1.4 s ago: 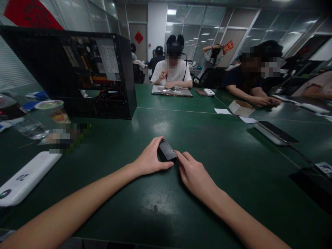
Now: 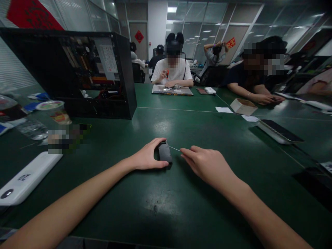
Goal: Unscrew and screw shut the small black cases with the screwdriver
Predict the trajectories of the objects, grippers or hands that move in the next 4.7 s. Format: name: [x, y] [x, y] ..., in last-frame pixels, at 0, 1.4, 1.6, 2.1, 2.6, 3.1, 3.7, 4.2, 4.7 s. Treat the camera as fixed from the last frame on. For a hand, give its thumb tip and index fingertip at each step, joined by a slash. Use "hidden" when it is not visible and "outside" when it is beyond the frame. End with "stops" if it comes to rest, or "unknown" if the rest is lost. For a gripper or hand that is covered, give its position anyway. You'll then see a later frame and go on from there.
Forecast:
orange and black screwdriver: [186, 154] [180, 152] [178, 153] [176, 161] stops
black case body with green circuit board: [164, 155] [166, 155] [166, 156] [166, 155] [168, 154] [166, 155] [167, 155] [160, 156] [220, 127]
flat black case lid: [165, 152] [166, 152] [166, 152] [166, 152] [161, 150] [150, 140] [148, 147] [144, 151] [146, 148]
left hand: [168, 165]/[168, 140] [172, 168]/[168, 138] [172, 167]/[169, 140] [171, 166]/[169, 141] [167, 158]/[166, 134] [157, 148]/[151, 136] [152, 143]/[152, 137] [151, 139]/[149, 141] [150, 135]/[150, 137]
right hand: [182, 157]/[182, 154] [173, 160]/[171, 150] [172, 162]/[169, 153] [174, 162]/[169, 155] [171, 167]/[167, 152] [169, 170]/[165, 157] [162, 171]/[167, 163] [161, 167]/[158, 152] [220, 133]/[223, 119]

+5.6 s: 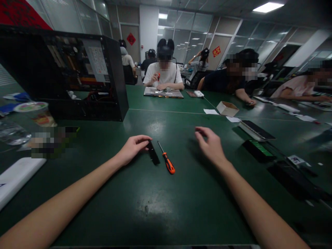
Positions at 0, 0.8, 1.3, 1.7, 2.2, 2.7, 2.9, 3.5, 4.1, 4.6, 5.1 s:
flat black case lid: [153, 153] [183, 133] [254, 143] [252, 144] [250, 144] [250, 143] [249, 143] [245, 141] [253, 146] stops
small black case: [288, 179] [288, 179] [288, 179] [288, 179] [288, 179] [288, 179] [288, 179] [288, 179] [288, 179] [277, 175] [158, 151]
left hand: [150, 142]/[152, 141] [156, 150]/[159, 148] [157, 155]/[161, 155] [157, 156]/[161, 157] [158, 157]/[162, 159] [158, 158]/[162, 160] [158, 158]/[162, 160] [159, 159]/[162, 161] [158, 160]/[161, 162] [160, 166]/[165, 167] [160, 160]/[160, 143]
right hand: [196, 134]/[194, 130] [186, 140]/[182, 133] [259, 146]/[259, 143] [257, 146]/[257, 144] [257, 145]/[254, 144] [255, 145]/[254, 144] [254, 144]/[255, 144] [247, 138]/[246, 138] [255, 137]/[260, 135] [273, 173]/[282, 170] [168, 158]/[163, 148]

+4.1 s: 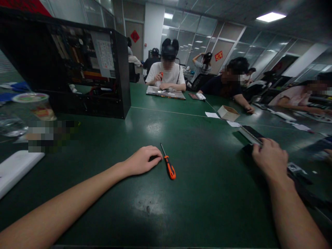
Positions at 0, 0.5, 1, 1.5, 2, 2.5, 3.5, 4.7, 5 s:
orange and black screwdriver: [169, 163] [169, 163] [169, 163] [169, 163] [169, 163] [169, 163] [180, 160] [175, 147] [172, 149]
small black case: [293, 185] [283, 182] [165, 151] [163, 154] [165, 156] [164, 156] [161, 154] [164, 159] [163, 158]
left hand: [161, 159]/[164, 162] [162, 166]/[168, 167] [163, 160]/[164, 142] [161, 159]/[163, 149] [162, 158]/[164, 149] [162, 158]/[165, 150] [163, 162]/[160, 138] [166, 171]/[165, 144] [167, 171]/[165, 143]
right hand: [257, 142]/[261, 140] [273, 179]/[281, 176] [173, 159]/[167, 148] [177, 151]/[171, 146] unknown

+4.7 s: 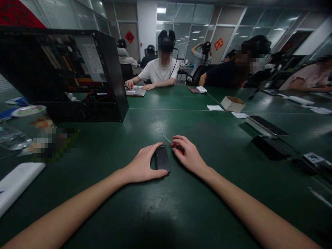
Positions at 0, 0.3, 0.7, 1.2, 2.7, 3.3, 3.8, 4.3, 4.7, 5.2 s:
orange and black screwdriver: [175, 145] [173, 147] [184, 139] [196, 150] [172, 140] [170, 139] [167, 143] [166, 139] [175, 131] [173, 133]
left hand: [166, 172]/[164, 143] [167, 172]/[163, 142] [165, 168]/[161, 141] [166, 170]/[162, 142] [163, 161]/[166, 149] [166, 162]/[166, 152] [166, 162]/[166, 153] [164, 164]/[166, 154] [165, 163]/[167, 152] [166, 163]/[167, 151]
right hand: [174, 147]/[170, 143] [173, 152]/[172, 147] [185, 137]/[186, 131] [203, 153]/[208, 137] [165, 145]/[166, 146] [164, 143]/[162, 142] [169, 146]/[151, 141] [163, 144]/[156, 138] [174, 131]/[166, 127] [167, 132]/[163, 131]

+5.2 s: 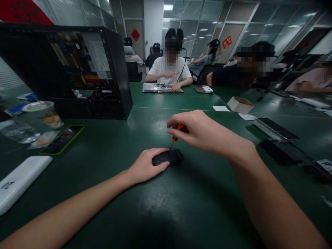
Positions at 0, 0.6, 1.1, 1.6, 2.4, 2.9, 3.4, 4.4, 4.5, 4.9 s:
orange and black screwdriver: [177, 133] [176, 135] [172, 135] [175, 137] [177, 138] [178, 138] [177, 147] [212, 156] [212, 153] [204, 152]
small black case: [168, 158] [167, 159] [168, 158] [167, 159] [168, 160] [171, 162] [174, 168] [168, 167] stops
left hand: [168, 164]/[170, 152] [168, 164]/[170, 152] [168, 164]/[170, 152] [168, 165]/[170, 152] [165, 169]/[170, 143] [169, 169]/[170, 148] [171, 174]/[170, 145] [170, 175]/[173, 161] stops
right hand: [171, 132]/[167, 132] [174, 138]/[165, 132] [169, 134]/[165, 134] [177, 138]/[163, 135] [178, 141]/[166, 139] [172, 140]/[166, 138] [175, 151]/[165, 156] [212, 159]/[208, 162] [214, 157]/[208, 161] [207, 157]/[199, 159]

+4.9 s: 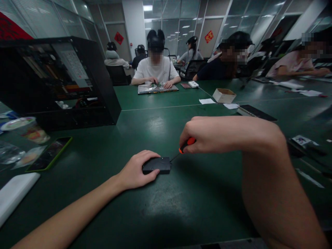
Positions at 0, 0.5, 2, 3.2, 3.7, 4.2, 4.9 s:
orange and black screwdriver: [185, 146] [185, 147] [191, 170] [181, 160] [187, 157] [176, 162] [190, 155]
small black case: [157, 165] [157, 166] [159, 166] [155, 157] stops
left hand: [158, 171]/[161, 159] [157, 171]/[161, 159] [163, 173]/[162, 160] [158, 163]/[155, 149] stops
right hand: [187, 150]/[183, 153] [187, 151]/[182, 153] [187, 174]/[182, 173] [175, 163]/[173, 159] [182, 160]/[180, 158] [171, 166]/[170, 163] [185, 156]/[184, 156]

